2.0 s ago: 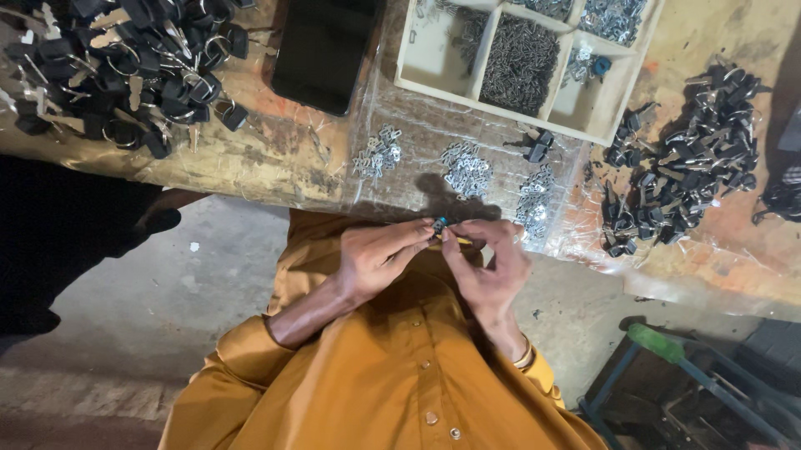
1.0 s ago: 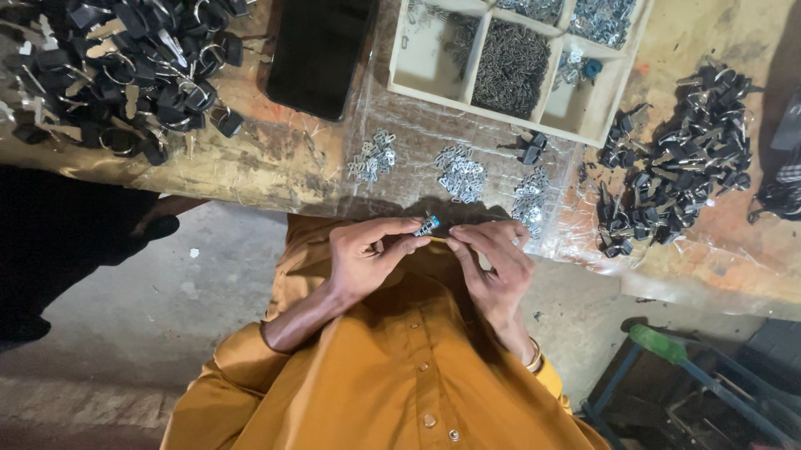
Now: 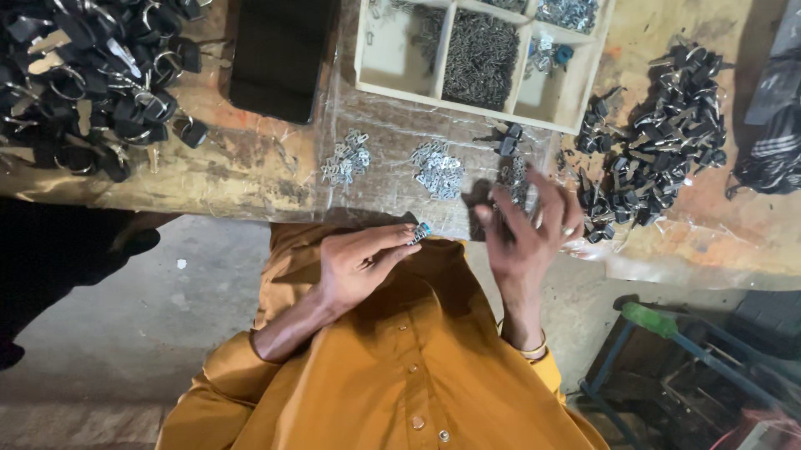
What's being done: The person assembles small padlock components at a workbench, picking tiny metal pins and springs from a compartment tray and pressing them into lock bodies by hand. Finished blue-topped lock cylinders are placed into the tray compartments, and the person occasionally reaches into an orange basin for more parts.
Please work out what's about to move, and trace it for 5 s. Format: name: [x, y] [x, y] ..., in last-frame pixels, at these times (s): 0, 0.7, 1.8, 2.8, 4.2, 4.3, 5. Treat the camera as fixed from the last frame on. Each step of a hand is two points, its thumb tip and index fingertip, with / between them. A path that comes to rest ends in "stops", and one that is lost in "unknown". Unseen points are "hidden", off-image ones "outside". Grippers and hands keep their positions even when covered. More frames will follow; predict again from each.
right hand: [480, 208]/[494, 193] [473, 229]/[481, 221] [429, 237]/[442, 225] [457, 241]/[472, 218] [462, 235]/[487, 209] [461, 240]/[494, 206] [439, 234]/[434, 218]

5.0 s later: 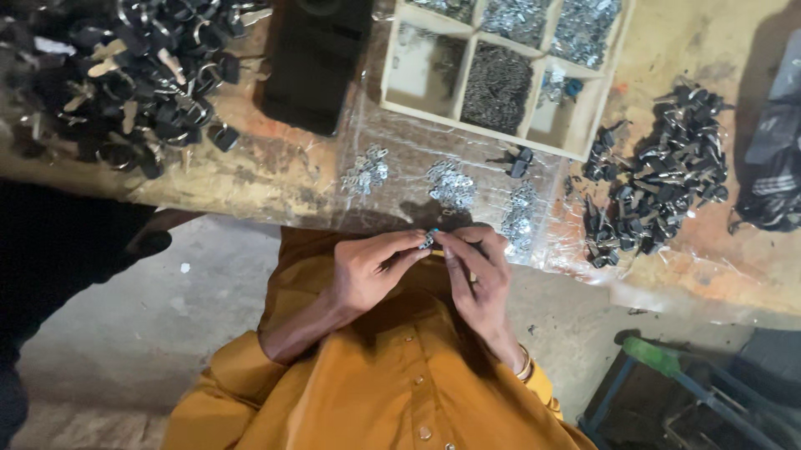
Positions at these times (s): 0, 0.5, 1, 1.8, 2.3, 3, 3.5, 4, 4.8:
blue-topped lock cylinder: [429, 239] [423, 234] [353, 218] [406, 224] [410, 224] [425, 260] [430, 238] [434, 243] [429, 253]
black-headed keys on a ring: [518, 161] [518, 161] [518, 161] [518, 161] [518, 161] [518, 161] [528, 244] [463, 244] [457, 256]
left hand: [422, 251]/[419, 235] [410, 248]/[411, 236] [347, 237]/[337, 221] [400, 241]/[393, 225] [396, 242]/[395, 226] [423, 270]/[426, 254] [421, 244]/[417, 234] [427, 245]/[394, 240] [424, 253]/[378, 237]
right hand: [447, 251]/[443, 236] [428, 253]/[432, 241] [380, 237]/[398, 212] [455, 228]/[455, 219] [416, 242]/[430, 227] [447, 238]/[453, 214] [533, 233]/[545, 224] [450, 253]/[462, 244] [443, 263]/[453, 258]

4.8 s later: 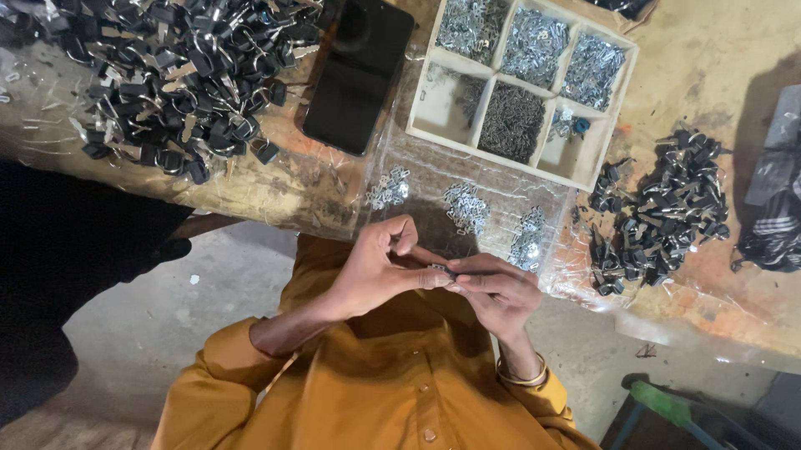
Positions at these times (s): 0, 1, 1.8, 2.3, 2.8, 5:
left hand: [438, 271]/[396, 252] [432, 290]/[389, 272] [344, 201]/[330, 193] [349, 192]/[339, 191] [354, 190]/[347, 190] [364, 192]/[356, 191]
right hand: [454, 282]/[465, 277] [487, 284]/[462, 273] outside unknown

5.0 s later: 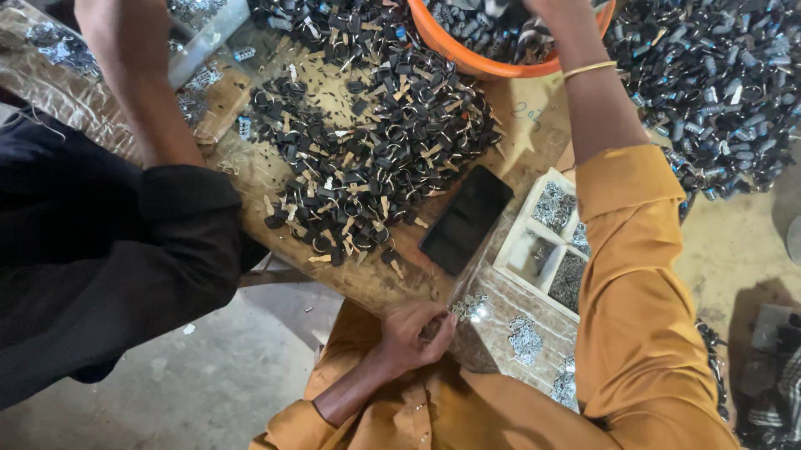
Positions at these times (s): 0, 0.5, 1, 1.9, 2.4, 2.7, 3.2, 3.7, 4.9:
handful of blue-topped lock cylinders: hidden hidden hidden hidden hidden hidden [483, 2] [606, 88] [632, 334]
left hand: [451, 316]/[446, 313] [451, 316]/[446, 314] [449, 316]/[444, 315] [453, 314]/[445, 317] [451, 315]/[447, 317] [451, 314]/[448, 314] [451, 311]/[445, 316] [438, 312]/[435, 309] [631, 282]/[621, 270]

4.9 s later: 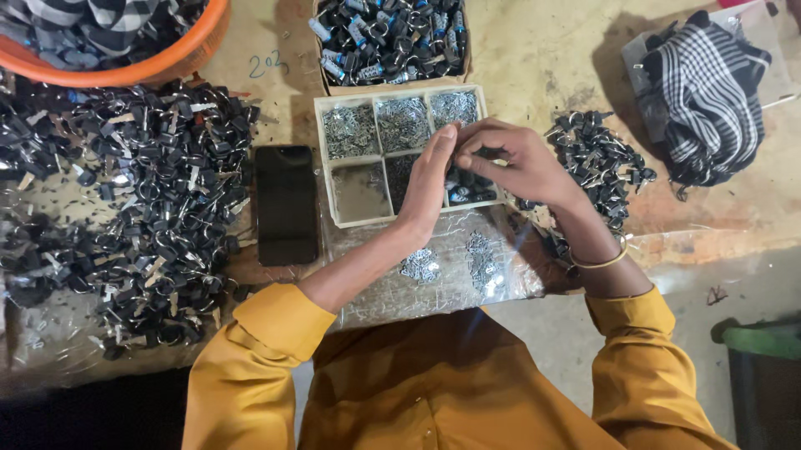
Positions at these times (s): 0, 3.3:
handful of blue-topped lock cylinders: [466, 183] [436, 187]
left hand: [447, 132]/[456, 121] [142, 160]/[197, 109]
right hand: [465, 163]/[462, 156] outside

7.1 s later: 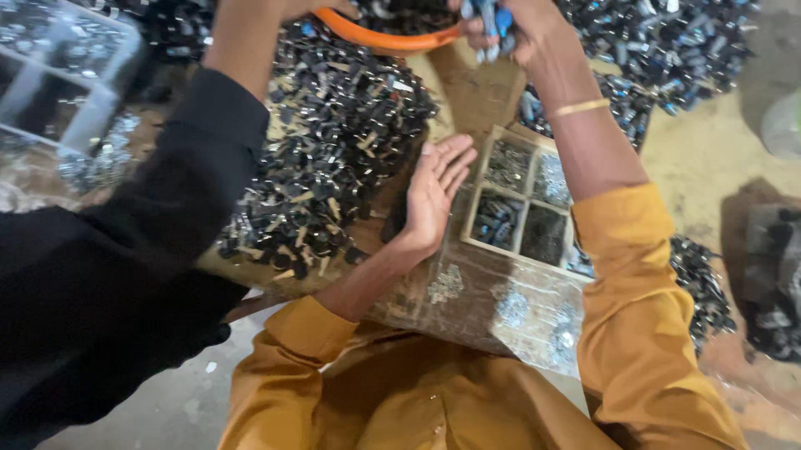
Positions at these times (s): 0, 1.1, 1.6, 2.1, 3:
left hand: [425, 150]/[460, 142] [519, 252]/[512, 186] [523, 235]/[514, 192] [511, 230]/[504, 193] [519, 229]/[514, 199]

